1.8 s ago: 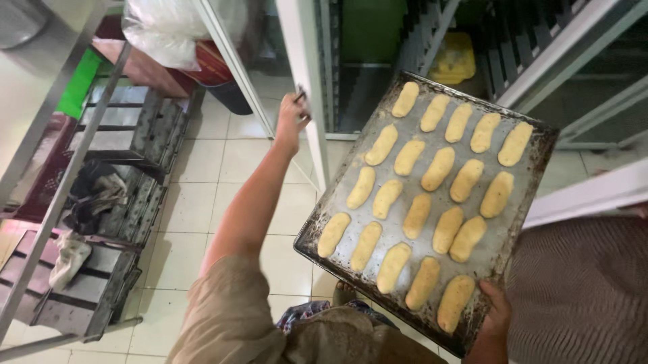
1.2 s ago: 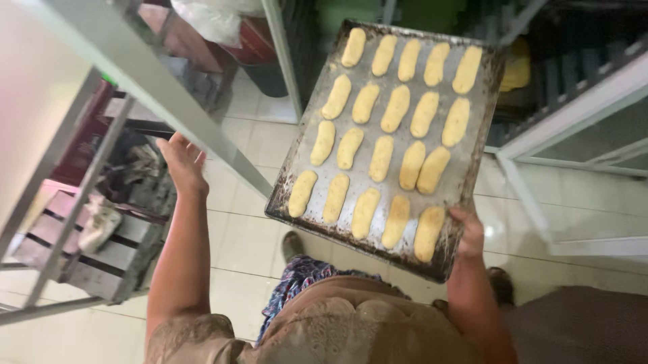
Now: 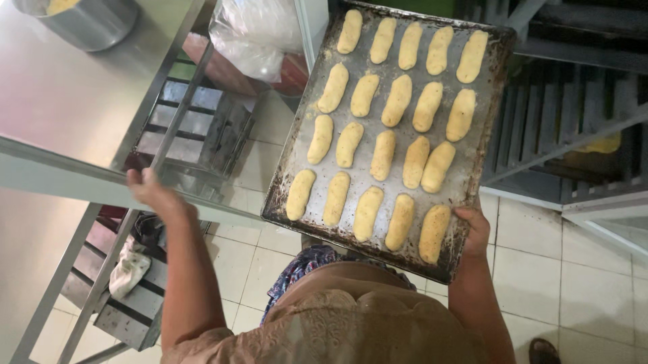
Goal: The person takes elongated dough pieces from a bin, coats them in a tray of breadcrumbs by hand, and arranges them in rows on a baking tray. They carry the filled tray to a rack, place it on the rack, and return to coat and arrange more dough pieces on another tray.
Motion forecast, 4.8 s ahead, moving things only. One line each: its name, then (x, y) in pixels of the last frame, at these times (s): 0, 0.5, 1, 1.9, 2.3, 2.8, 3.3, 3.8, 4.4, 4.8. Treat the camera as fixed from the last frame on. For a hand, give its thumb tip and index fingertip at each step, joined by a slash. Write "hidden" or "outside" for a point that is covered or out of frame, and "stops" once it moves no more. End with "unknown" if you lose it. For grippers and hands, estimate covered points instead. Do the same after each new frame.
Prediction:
white-framed glass cabinet door: (172, 116) (262, 73) stops
dark worn baking tray of dough pieces: (390, 136) (386, 129) (384, 130) (402, 88) (418, 34) outside hidden hidden hidden hidden
left hand: (147, 169)/(130, 168) (262, 161)/(280, 157) (271, 176)/(281, 166) (294, 126)/(304, 120) (317, 110)/(347, 108) (348, 10)/(375, 2) (444, 148)/(445, 153) outside outside outside
right hand: (459, 210)/(451, 171) (448, 204)/(441, 165) (452, 204)/(446, 171) (473, 147)/(465, 137) (519, 97)/(492, 81) (484, 38)/(486, 37) (395, 324)/(404, 309) outside outside outside

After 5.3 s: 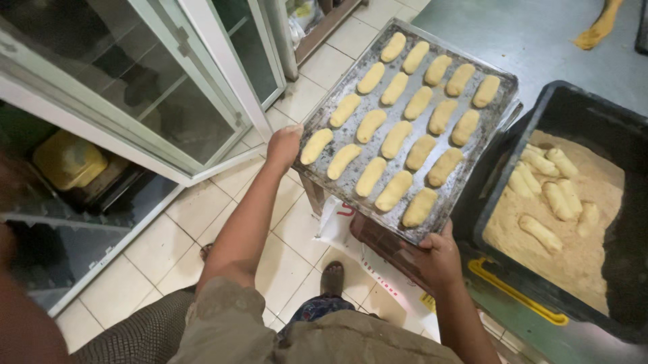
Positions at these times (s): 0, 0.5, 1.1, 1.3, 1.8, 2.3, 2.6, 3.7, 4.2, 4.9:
speckled worn baking tray of dough pieces: (405, 126) (370, 231) outside outside outside outside outside outside outside outside
left hand: (300, 126)/(302, 127) (234, 261)/(234, 253) outside outside outside outside outside outside outside outside
right hand: (426, 243)/(435, 210) (485, 267)/(439, 248) outside outside outside outside outside outside outside outside

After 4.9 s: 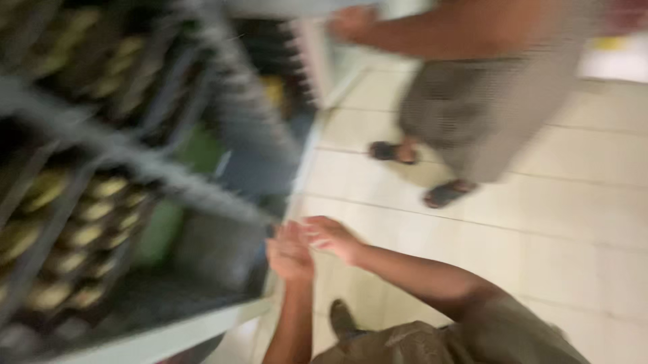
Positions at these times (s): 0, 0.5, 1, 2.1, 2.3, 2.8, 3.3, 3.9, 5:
light silver baking tray of dough pieces: outside outside outside outside outside outside (406, 114) (267, 252) (271, 259)
left hand: (265, 235)/(281, 219) outside outside outside outside (452, 26)/(454, 32) (439, 234)/(435, 236) (325, 358)/(327, 354) (326, 363)/(330, 359)
right hand: (312, 223)/(303, 221) outside outside outside outside outside (441, 81)/(427, 92) (328, 199)/(324, 206) (344, 206)/(340, 211)

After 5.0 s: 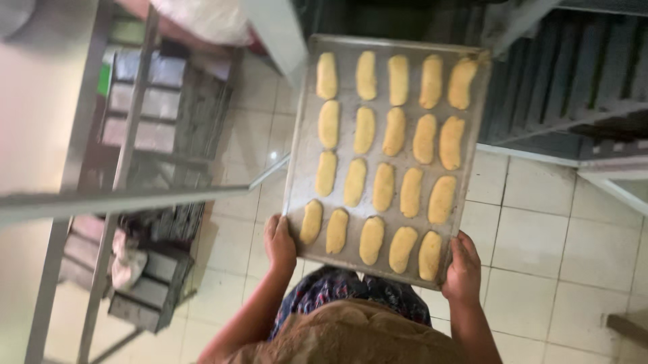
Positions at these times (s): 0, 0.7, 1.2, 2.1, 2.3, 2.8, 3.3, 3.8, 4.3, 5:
light silver baking tray of dough pieces: (387, 162) (389, 155) (377, 150) (371, 143) (380, 133) (389, 93) (399, 55) (399, 55) (369, 24) hidden
left hand: (282, 220)/(287, 220) (291, 219)/(295, 218) (272, 206)/(275, 207) (270, 200)/(276, 202) (280, 200)/(286, 200) (290, 147)/(297, 144) (294, 117)/(330, 109) (321, 73)/(340, 58) (339, 2)/outside outside
right hand: (456, 241)/(446, 231) (463, 230)/(455, 218) (443, 228)/(434, 217) (437, 224)/(435, 210) (449, 210)/(444, 197) (451, 157)/(448, 147) (488, 115)/(453, 102) (443, 95)/(441, 78) (434, 58)/(431, 48) outside

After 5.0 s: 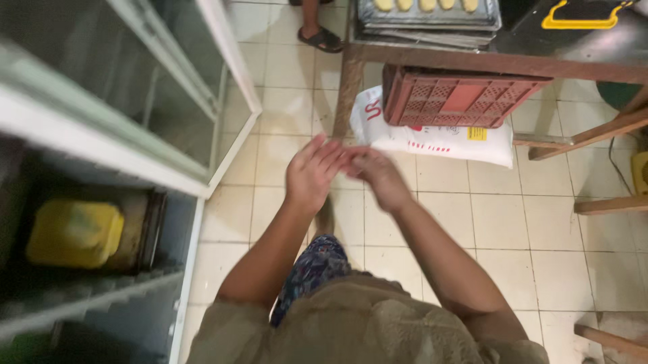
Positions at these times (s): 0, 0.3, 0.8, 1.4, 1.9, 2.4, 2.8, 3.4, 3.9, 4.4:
dark-rimmed baking tray of dough pieces: (427, 8) (427, 8) (391, 11) (393, 19) (323, 51) (225, 324) outside outside outside outside
left hand: (307, 147)/(322, 137) (372, 27)/(363, 11) (336, 3)/(335, 5) (327, 31)/(328, 34) (285, 145)/(285, 143) outside outside outside outside outside
right hand: (357, 161)/(347, 154) (438, 49)/(431, 42) (467, 18)/(472, 9) (482, 12)/(474, 15) (411, 59)/(392, 52) (247, 257)/(237, 259) outside outside outside outside

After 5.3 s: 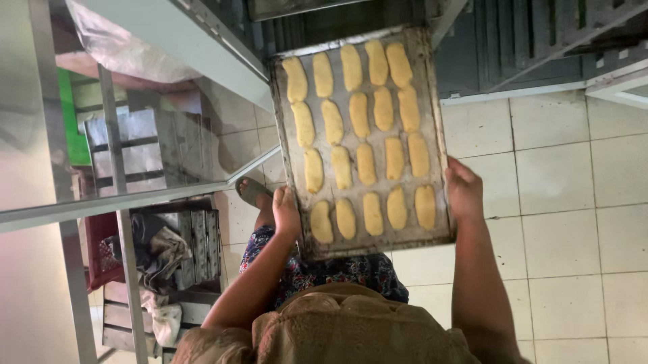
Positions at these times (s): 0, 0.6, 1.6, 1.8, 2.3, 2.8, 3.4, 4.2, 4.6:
dark-rimmed baking tray of dough pieces: (362, 142) (354, 83) (355, 47) (353, 44) (335, 38) hidden hidden hidden hidden
left hand: (289, 186)/(295, 180) (279, 105)/(291, 108) (280, 130)/(298, 113) (287, 107)/(296, 90) (260, 56)/(267, 31) (319, 48)/(343, 44) outside outside outside
right hand: (443, 165)/(443, 152) (428, 83)/(426, 74) (412, 95)/(397, 88) (411, 72)/(394, 66) (402, 28)/(378, 20) (375, 35)/(360, 38) outside outside outside

